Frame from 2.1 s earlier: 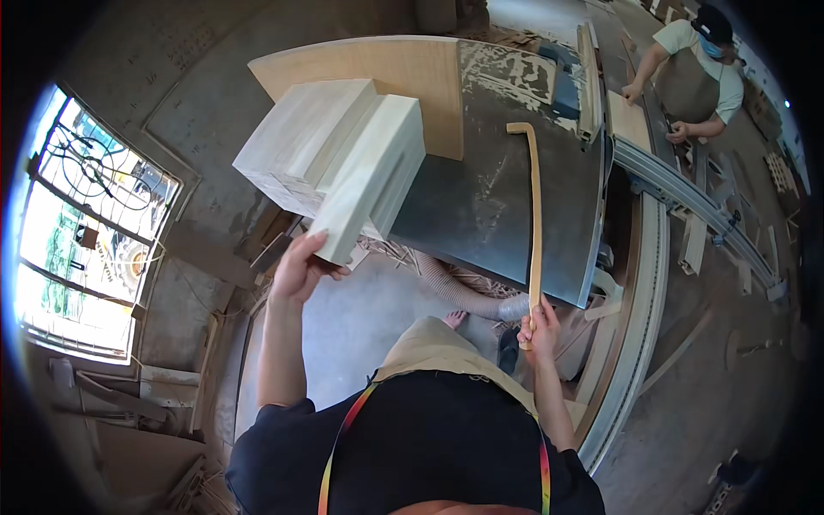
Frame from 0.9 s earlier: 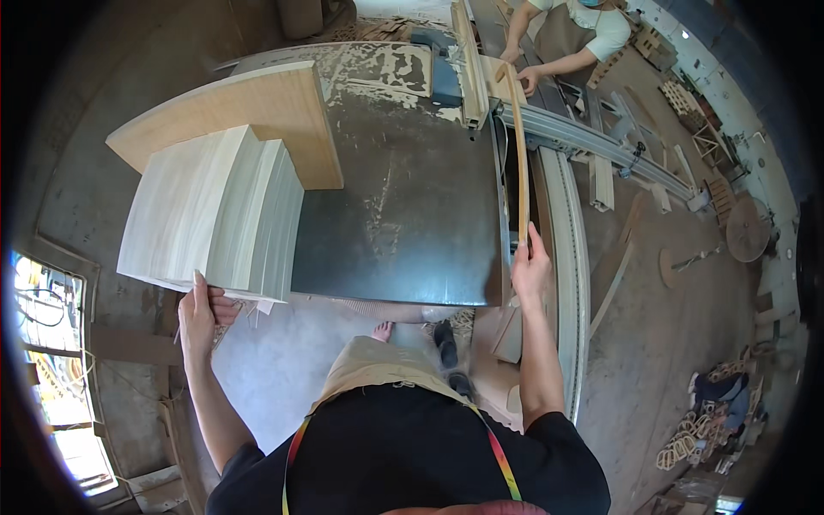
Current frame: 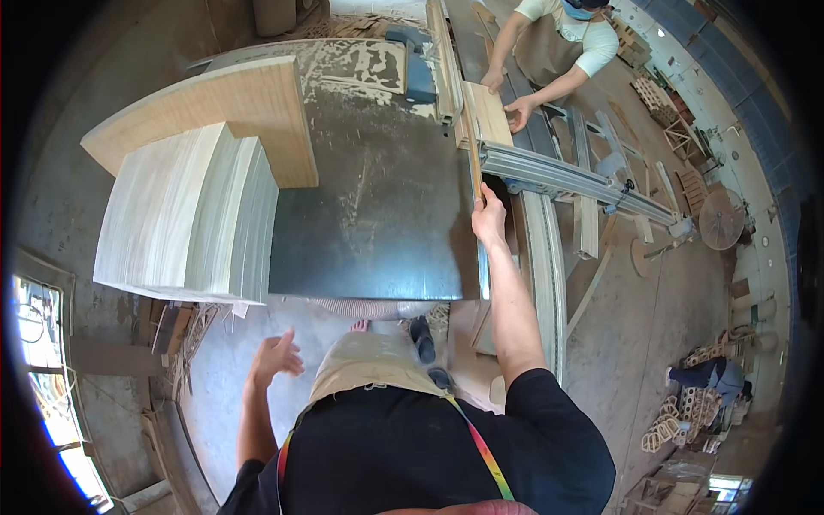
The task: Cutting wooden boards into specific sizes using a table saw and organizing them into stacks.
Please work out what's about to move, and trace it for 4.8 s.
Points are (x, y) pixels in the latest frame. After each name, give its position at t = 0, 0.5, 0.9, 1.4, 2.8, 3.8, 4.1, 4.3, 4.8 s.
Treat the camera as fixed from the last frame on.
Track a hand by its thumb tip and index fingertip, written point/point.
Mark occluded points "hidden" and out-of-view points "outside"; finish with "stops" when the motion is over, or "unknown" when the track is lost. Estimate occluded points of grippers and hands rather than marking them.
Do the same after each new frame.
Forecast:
hooked wooden push stick: (472, 148) (480, 196) (479, 234) (482, 289) (457, 279) (528, 194) (462, 222) (432, 237) (428, 252)
pale wooden block: (463, 116) (480, 151) (488, 185) (488, 246) (396, 245) (373, 254) (365, 265) (350, 279) (363, 304)
left hand: (288, 329)/(295, 353) (385, 329)/(380, 349) (411, 322)/(402, 340) (466, 277)/(477, 293) (372, 288)/(387, 284) (360, 296)/(370, 297) (351, 313)/(359, 314) (337, 329)/(342, 330) (353, 348)/(358, 351)
right hand: (480, 202)/(483, 187) (480, 268)/(484, 251) (477, 320)/(483, 301) (472, 406)/(481, 390) (479, 396)/(481, 377) (534, 284)/(538, 269) (494, 326)/(496, 305) (466, 334)/(464, 315) (459, 336)/(455, 319)

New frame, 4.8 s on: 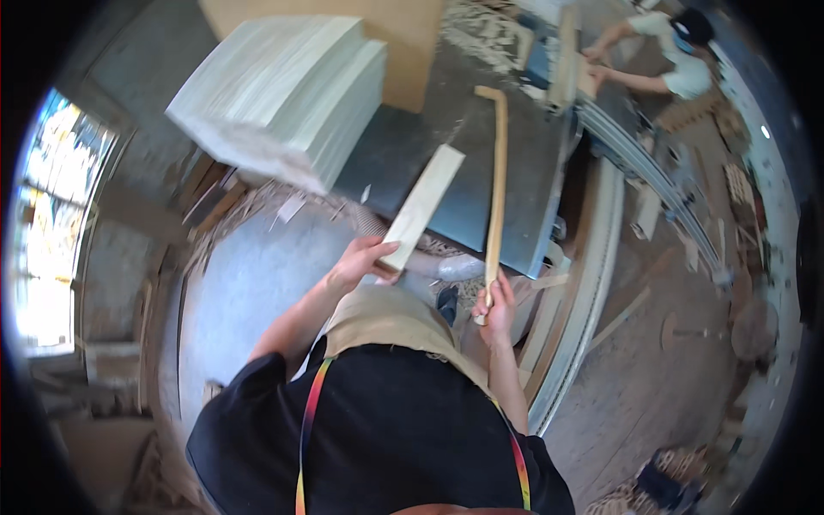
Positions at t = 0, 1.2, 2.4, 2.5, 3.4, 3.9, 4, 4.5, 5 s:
hooked wooden push stick: (498, 193) (589, 169) (630, 161) (630, 157) (622, 114) (617, 106) (616, 99) (504, 187) (487, 180)
pale wooden block: (422, 209) (433, 171) (435, 168) (434, 168) (425, 172) (425, 173) (424, 172) (425, 175) (334, 107)
left hand: (394, 245)/(396, 254) (401, 208)/(407, 216) (405, 201)/(407, 206) (403, 201)/(406, 208) (397, 209)/(401, 220) (397, 211)/(401, 221) (397, 212)/(400, 221) (393, 212)/(395, 224) (278, 159)/(295, 160)
right hand: (496, 284)/(498, 268) (551, 244)/(565, 229) (589, 214)/(597, 205) (590, 213)/(600, 203) (618, 168)/(618, 158) (617, 157)/(616, 149) (614, 160)/(615, 152) (499, 279)/(500, 265) (488, 268)/(490, 254)

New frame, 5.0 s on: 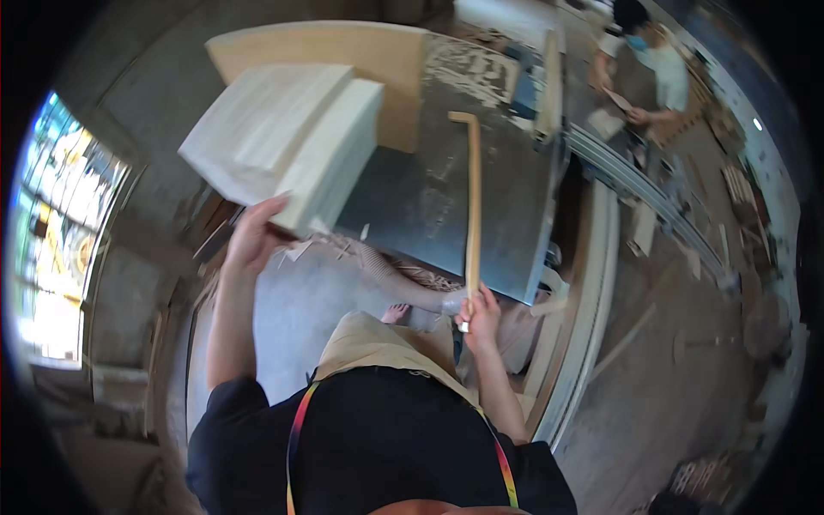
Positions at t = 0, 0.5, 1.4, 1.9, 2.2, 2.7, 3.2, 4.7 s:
hooked wooden push stick: (474, 212) (467, 207) (463, 200) (461, 195) (461, 196) (461, 198) (465, 194) (574, 213)
pale wooden block: (328, 152) (321, 131) (324, 118) (327, 109) (327, 112) (327, 110) (333, 99) (333, 99)
left hand: (280, 198)/(296, 200) (264, 166)/(284, 181) (274, 167)/(295, 192) (291, 157)/(302, 186) (289, 159)/(302, 191) (290, 157)/(303, 186) (324, 207)/(332, 231) (432, 281)/(419, 297)

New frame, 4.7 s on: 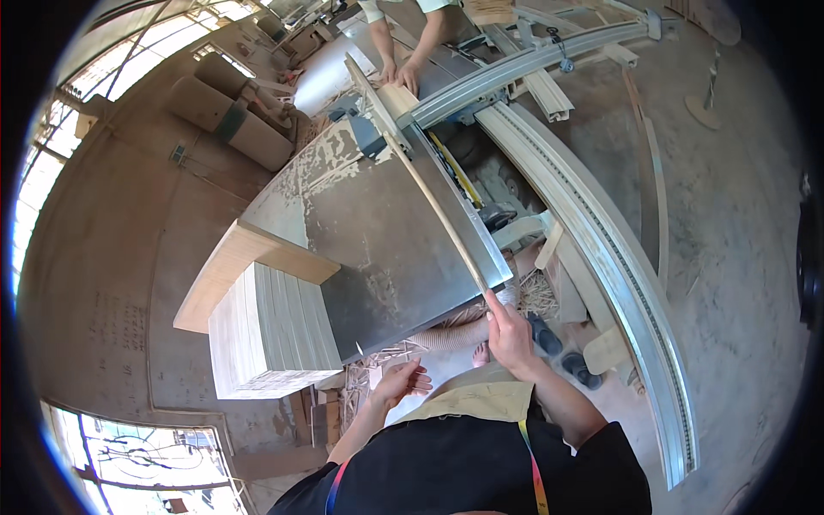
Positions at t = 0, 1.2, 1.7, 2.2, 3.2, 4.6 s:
hooked wooden push stick: (438, 212) (433, 231) (435, 229) (441, 216) (389, 153) (420, 206)
pale wooden block: hidden hidden hidden hidden (357, 132) (389, 184)
left hand: (416, 357)/(425, 371) (415, 369)/(422, 383) (415, 372)/(421, 385) (423, 365)/(428, 378) (402, 371)/(412, 383) (412, 371)/(420, 383)
right hand: (493, 317)/(488, 291) (487, 327)/(485, 303) (491, 332)/(488, 307) (496, 325)/(493, 300) (429, 201)/(426, 185) (453, 246)/(448, 229)

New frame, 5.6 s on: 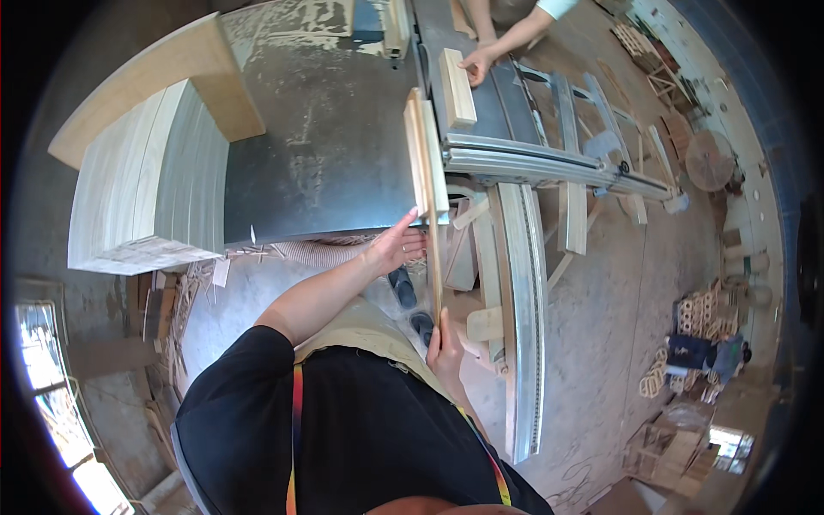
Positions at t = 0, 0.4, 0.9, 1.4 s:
hooked wooden push stick: (431, 206) (437, 212) (383, 182) (356, 154)
pale wooden block: (427, 157) (413, 184) (309, 197) (298, 197)
left hand: (415, 212)/(425, 235) (418, 228)/(421, 233) (311, 246)/(317, 247) (286, 238)/(309, 236)
right hand: (437, 333)/(446, 312) (456, 352)/(463, 334) (424, 281)/(418, 264) (391, 236)/(394, 220)

